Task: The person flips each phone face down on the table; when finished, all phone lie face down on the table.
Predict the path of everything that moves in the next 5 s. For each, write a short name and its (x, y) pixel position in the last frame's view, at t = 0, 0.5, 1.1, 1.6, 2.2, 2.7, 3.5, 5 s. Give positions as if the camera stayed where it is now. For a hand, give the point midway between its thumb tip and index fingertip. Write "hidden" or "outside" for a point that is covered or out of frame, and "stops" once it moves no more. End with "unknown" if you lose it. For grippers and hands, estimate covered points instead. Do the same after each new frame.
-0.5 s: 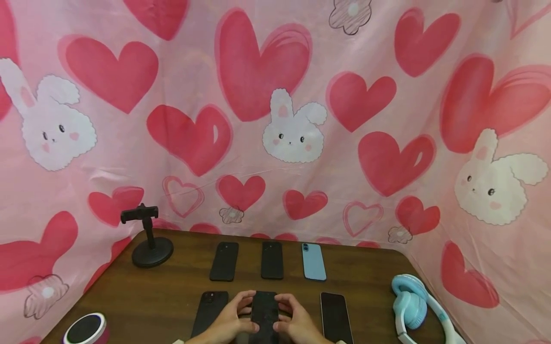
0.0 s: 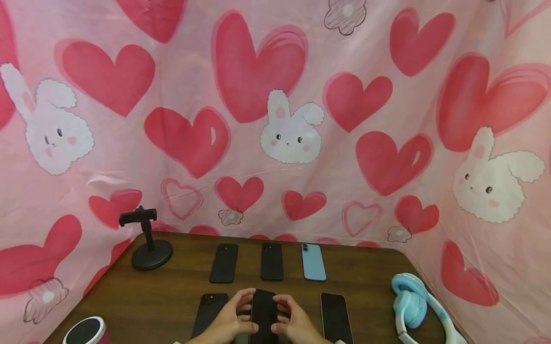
left hand: (255, 311) (256, 304) (265, 312) (266, 313) (258, 313) (256, 312) (256, 313) (289, 300)
right hand: (272, 317) (265, 316) (265, 311) (268, 310) (272, 307) (275, 313) (272, 319) (309, 303)

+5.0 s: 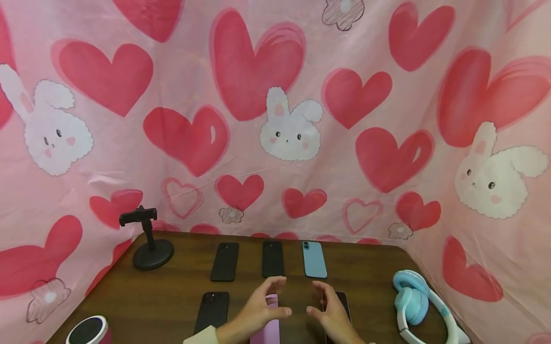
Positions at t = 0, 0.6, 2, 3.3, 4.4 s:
white phone: (339, 312) (333, 315) (313, 315) (318, 313) hidden
left hand: (290, 298) (328, 321) (310, 311) (320, 315) unknown
right hand: (310, 301) (337, 303) (318, 308) (323, 300) unknown

